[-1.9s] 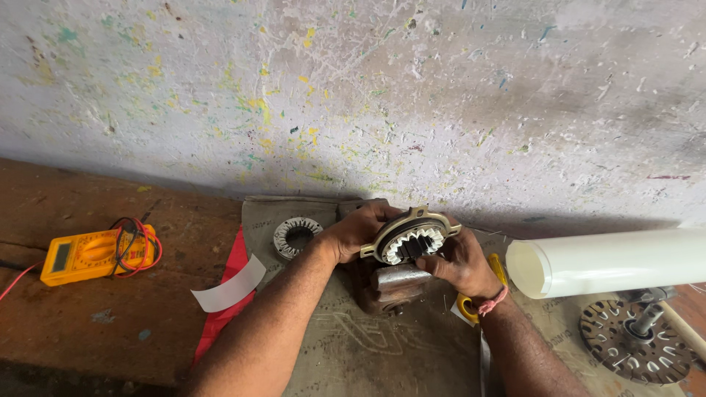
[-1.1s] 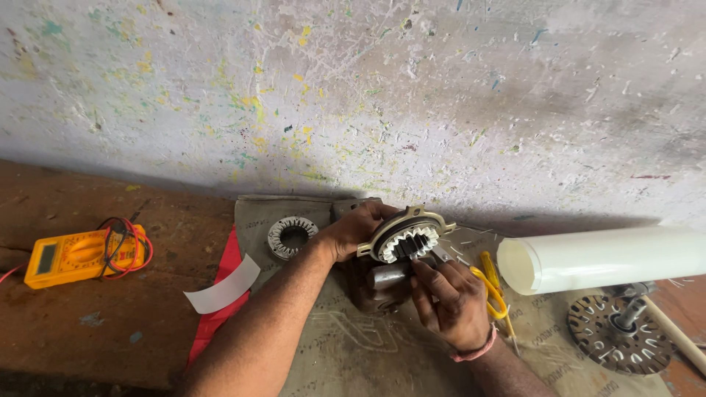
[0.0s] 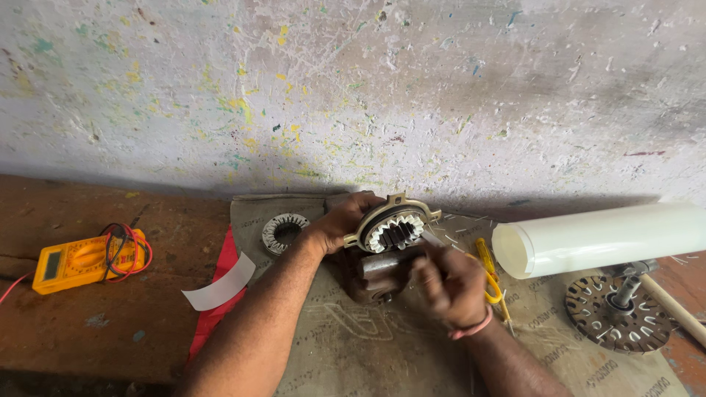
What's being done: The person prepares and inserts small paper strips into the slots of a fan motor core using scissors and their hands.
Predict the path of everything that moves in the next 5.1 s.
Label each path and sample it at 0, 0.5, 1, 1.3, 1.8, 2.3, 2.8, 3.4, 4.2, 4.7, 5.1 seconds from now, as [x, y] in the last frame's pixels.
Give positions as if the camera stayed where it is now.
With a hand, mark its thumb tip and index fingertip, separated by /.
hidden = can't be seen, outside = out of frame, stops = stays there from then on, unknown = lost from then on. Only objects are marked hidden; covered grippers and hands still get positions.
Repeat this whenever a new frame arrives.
small white paper strip: [450, 293] [450, 293] [450, 293] [440, 291] [442, 287] [441, 275] [429, 322] [405, 335] [418, 350] stops
left hand: [388, 220]/[397, 214] [319, 213]/[317, 206] [341, 294]/[333, 293] [336, 295]/[328, 297] [343, 300]/[333, 302] [345, 299]/[336, 299] [377, 316]/[371, 311] [401, 323]/[398, 320] [414, 343]/[413, 328] [409, 346]/[413, 304] [410, 341]/[411, 308]
right hand: [421, 258]/[420, 241] [439, 251]/[448, 234] [445, 263]/[446, 249] [445, 306]/[449, 286] [443, 294]/[444, 280] [435, 268]/[429, 255] [433, 306]/[428, 298] [415, 324]/[411, 312] [424, 342]/[420, 328] [421, 347]/[418, 334] [425, 346]/[420, 336]

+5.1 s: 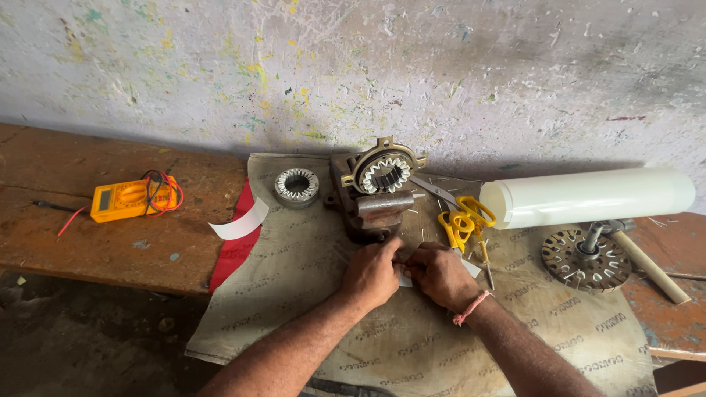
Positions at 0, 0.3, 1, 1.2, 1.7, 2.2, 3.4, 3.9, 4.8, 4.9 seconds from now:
small white paper strip: [405, 279] [405, 280] [404, 281] [404, 281] [406, 277] [408, 277] [413, 271] [414, 271] [407, 262] [406, 262]
yellow-handled scissors with shiny pointed blades: [458, 247] [458, 247] [458, 247] [458, 247] [458, 247] [452, 235] [469, 289] [467, 293] [460, 286] [459, 284]
left hand: [396, 268]/[399, 242] [394, 265]/[400, 249] [394, 266]/[402, 254] [392, 266]/[399, 261] [389, 273]/[396, 268] [401, 285]/[401, 267] [402, 284]/[406, 238] [402, 284]/[406, 242] [392, 271]/[412, 230] [391, 273]/[410, 232]
right hand: [408, 271]/[404, 263] [411, 272]/[406, 264] [413, 277]/[403, 272] [416, 284]/[408, 277] [464, 275]/[440, 262] [459, 242]/[454, 236] [423, 269]/[429, 271] [427, 267]/[430, 267] [416, 275]/[407, 264] [417, 276]/[406, 263]

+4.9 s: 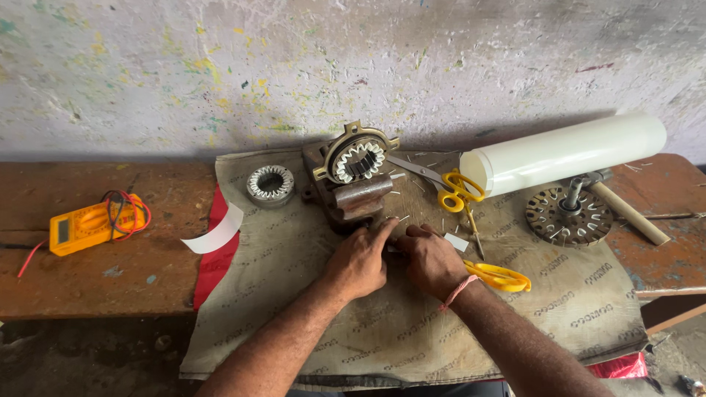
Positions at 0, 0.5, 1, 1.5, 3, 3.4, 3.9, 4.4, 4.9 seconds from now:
small white paper strip: [392, 248] [397, 243] [396, 247] [398, 254] [347, 170] [345, 167] [346, 169] [347, 171] [348, 213]
left hand: [377, 261]/[392, 217] [378, 258]/[388, 213] [389, 249]/[391, 224] [390, 254]/[390, 249] [344, 245]/[334, 241] stops
right hand: [405, 261]/[392, 249] [406, 265]/[403, 258] [416, 273]/[406, 263] [407, 266]/[412, 242] [362, 184]/[351, 168] [358, 183]/[350, 169] [360, 186]/[352, 168] [356, 188]/[352, 171] [352, 175]/[360, 179]

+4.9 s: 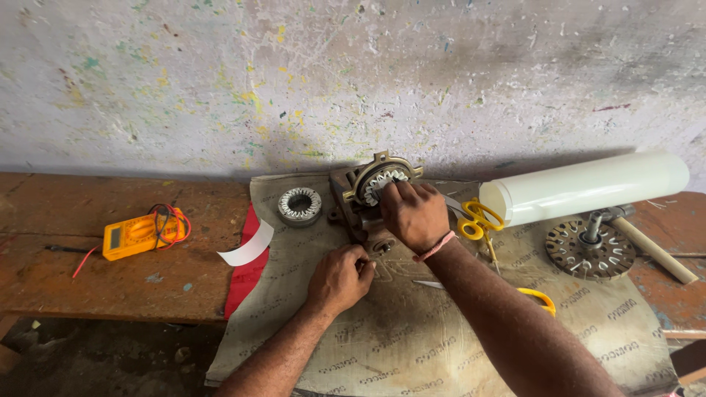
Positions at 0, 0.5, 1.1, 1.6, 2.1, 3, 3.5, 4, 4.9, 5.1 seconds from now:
small white paper strip: [381, 232] [379, 270] [371, 261] [401, 232] [406, 210] [409, 215] [406, 235] [411, 258] [419, 292] [418, 292]
yellow-handled scissors with long dark blades: [458, 205] [458, 205] [463, 200] [468, 273] [443, 285] [452, 291] [486, 228] [454, 229] stops
left hand: [373, 265]/[365, 262] [377, 275]/[375, 267] [372, 264]/[372, 258] [402, 231]/[401, 235] [408, 205]/[408, 211] [415, 207]/[411, 216] [410, 235]/[414, 230] [390, 274]/[383, 270] [413, 282]/[411, 260] [411, 282]/[408, 265]
right hand: [387, 197]/[395, 201] [398, 275]/[396, 267] [472, 219]/[473, 203] [486, 334]/[470, 286] [459, 347]/[446, 291] [467, 347]/[455, 296] [485, 265]/[490, 241] [459, 264]/[456, 256] [425, 283]/[422, 275] [425, 284]/[420, 277]

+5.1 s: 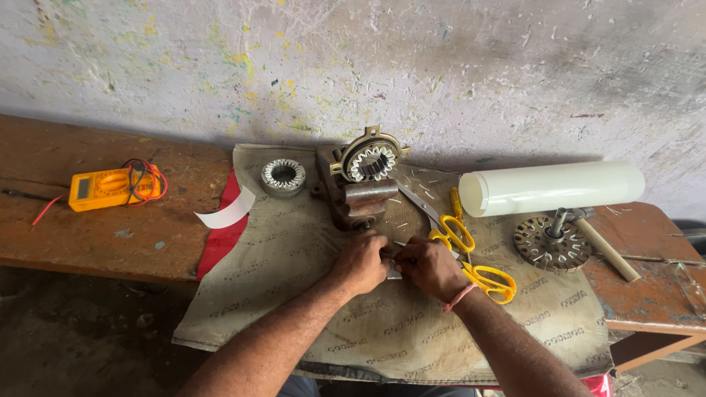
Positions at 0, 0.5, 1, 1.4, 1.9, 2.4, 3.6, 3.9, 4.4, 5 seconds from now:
small white paper strip: [394, 272] [395, 272] [396, 276] [397, 273] [398, 271] [404, 264] [403, 262] stops
yellow-handled scissors with shiny pointed blades: [461, 270] [461, 270] [461, 270] [463, 266] [457, 254] [470, 281] [465, 275] [454, 280] [454, 277] [458, 284]
left hand: [387, 263]/[387, 247] [384, 263]/[383, 262] [387, 268]/[387, 269] [378, 273]/[385, 271] [397, 283]/[388, 269] [402, 280]/[388, 274] [406, 288]/[393, 269] [397, 285]/[390, 258] [382, 262]/[399, 238] [384, 261]/[398, 245]
right hand: [401, 265]/[397, 259] [404, 269]/[399, 264] [405, 276]/[402, 271] [426, 263]/[416, 251] [438, 247]/[437, 243] [431, 264]/[426, 260] [419, 253]/[421, 247] [407, 275]/[404, 256] [414, 275]/[404, 258] [413, 285]/[405, 267]

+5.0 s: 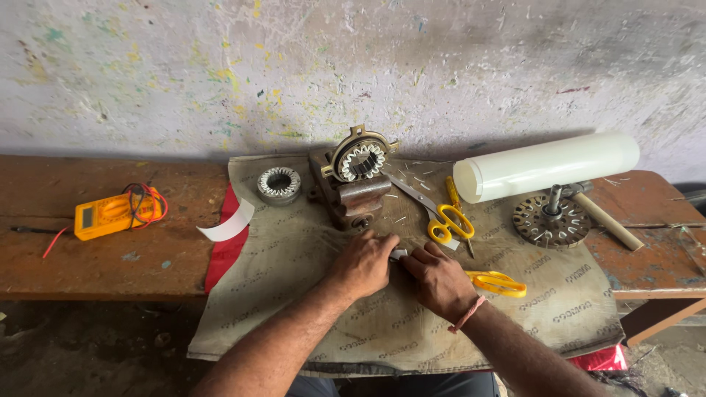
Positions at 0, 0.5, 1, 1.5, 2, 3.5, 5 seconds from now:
small white paper strip: [398, 254] [397, 255] [394, 246] [397, 245] [372, 243] [383, 209] [388, 212]
yellow-handled scissors with shiny pointed blades: [456, 273] [457, 272] [466, 258] stops
yellow-handled scissors with long dark blades: [431, 204] [431, 204] [431, 204] [431, 204] [431, 204] [401, 271] [412, 278]
left hand: [382, 258]/[394, 241] [386, 259]/[390, 245] [391, 253]/[393, 239] [382, 250]/[380, 228] [368, 248]/[365, 248] [387, 217]/[385, 206] [395, 220]/[392, 213]
right hand: [411, 278]/[402, 262] [421, 280]/[406, 265] [422, 259]/[421, 244] [403, 248]/[400, 244] [444, 222]/[444, 208] [411, 336]/[401, 282] [418, 342]/[411, 289]

